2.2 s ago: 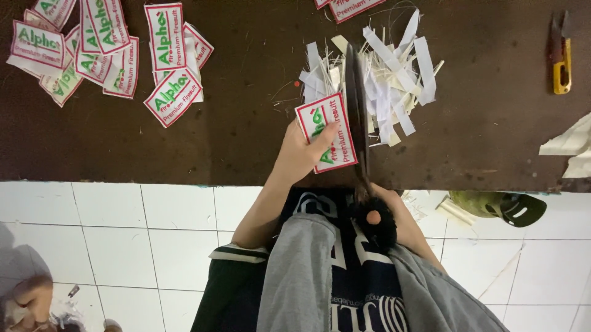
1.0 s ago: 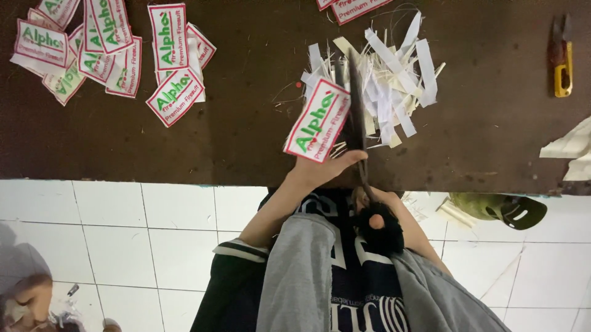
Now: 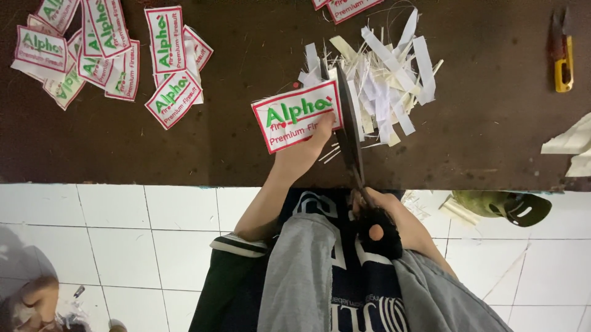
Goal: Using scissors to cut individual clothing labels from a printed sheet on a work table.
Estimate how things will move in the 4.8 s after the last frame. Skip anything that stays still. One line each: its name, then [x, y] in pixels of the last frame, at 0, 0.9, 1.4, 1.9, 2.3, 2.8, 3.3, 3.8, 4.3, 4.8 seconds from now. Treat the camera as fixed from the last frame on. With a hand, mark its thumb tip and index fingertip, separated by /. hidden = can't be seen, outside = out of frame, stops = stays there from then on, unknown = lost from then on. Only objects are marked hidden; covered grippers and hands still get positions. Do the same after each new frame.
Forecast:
red-bordered Alpha label: [298, 116] [295, 120] [300, 115] [283, 89] [298, 84] [309, 94] [307, 94] [308, 94] [306, 94] [315, 106]
left hand: [335, 120]/[324, 116] [337, 121]/[325, 120] [326, 105]/[330, 108] [316, 100]/[315, 123] [328, 114]/[321, 118] [332, 122]/[323, 130] [332, 123]/[325, 126] [333, 123]/[327, 122] [326, 114]/[321, 116] [332, 118]/[328, 122]
right hand: [376, 231]/[350, 206] [351, 218]/[356, 214] [349, 212]/[362, 214] [376, 230]/[353, 203] [374, 231]/[346, 204] [367, 231]/[358, 215] [372, 230]/[356, 213] [362, 224]/[361, 213] [353, 221]/[364, 215] [358, 227]/[363, 214]

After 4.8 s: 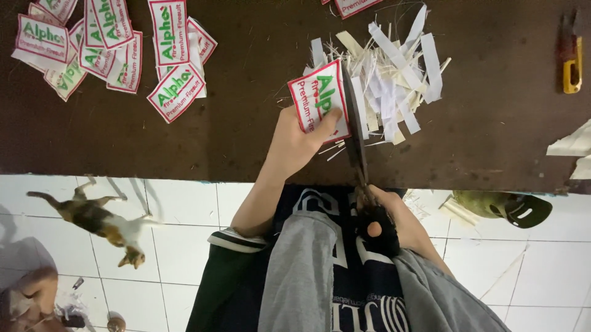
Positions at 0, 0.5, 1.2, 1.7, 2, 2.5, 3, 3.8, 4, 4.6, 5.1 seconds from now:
large black scissors: [358, 159] [355, 161] [359, 157] [357, 160] [359, 160] [357, 156] [360, 151] [366, 150] [368, 151] [372, 135] [371, 136]
red-bordered Alpha label: [319, 103] [316, 105] [319, 102] [323, 121] [328, 127] [327, 125] [318, 115] [314, 84] [335, 8] outside outside
left hand: [336, 116]/[332, 120] [334, 119]/[329, 120] [315, 86]/[318, 86] [334, 96]/[328, 102] [338, 104]/[332, 111] [338, 106]/[332, 111] [320, 101]/[323, 100] [310, 71]/[312, 63] outside [229, 28]/[220, 13] [180, 46]/[145, 41]
right hand: [361, 227]/[364, 213] [360, 224]/[360, 216] [355, 216]/[369, 211] [360, 225]/[361, 211] [359, 220]/[361, 211] [352, 212]/[368, 213] [376, 189]/[373, 199] [367, 205]/[373, 178] [384, 198]/[366, 186] [378, 182]/[373, 186] [376, 184]/[370, 188]

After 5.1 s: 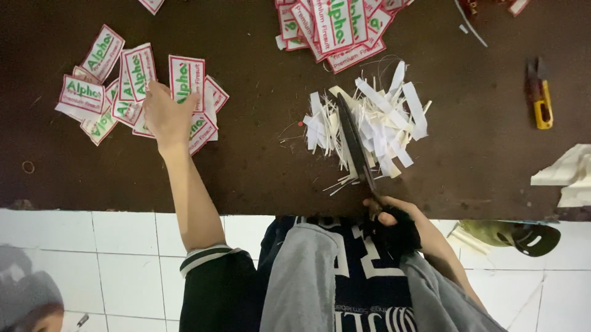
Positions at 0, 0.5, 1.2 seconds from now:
large black scissors: [366, 170] [373, 172] [375, 190]
red-bordered Alpha label: [187, 83] [209, 81] [322, 145]
left hand: [198, 96]/[169, 93] [214, 93]/[198, 80] [320, 140]/[321, 126]
right hand: [373, 214]/[368, 218] [377, 215]/[370, 209] [400, 253]/[376, 198]

